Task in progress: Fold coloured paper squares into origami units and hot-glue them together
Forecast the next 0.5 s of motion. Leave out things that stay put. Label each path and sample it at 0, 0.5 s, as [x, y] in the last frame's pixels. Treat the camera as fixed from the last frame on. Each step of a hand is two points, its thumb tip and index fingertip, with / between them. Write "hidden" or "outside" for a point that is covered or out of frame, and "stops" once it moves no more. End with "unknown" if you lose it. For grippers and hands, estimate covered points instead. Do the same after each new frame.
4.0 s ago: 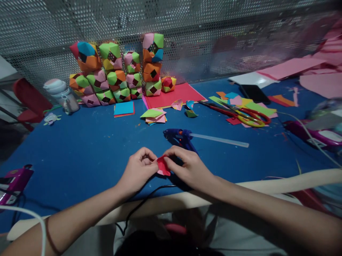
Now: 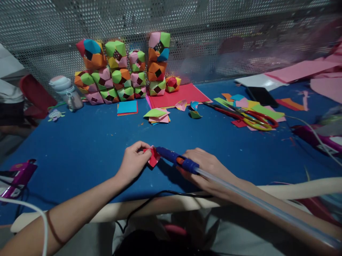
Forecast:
blue hot glue gun with glue stick: [179, 161] [186, 137]
right hand: [182, 167]/[184, 170] [181, 145]/[191, 152]

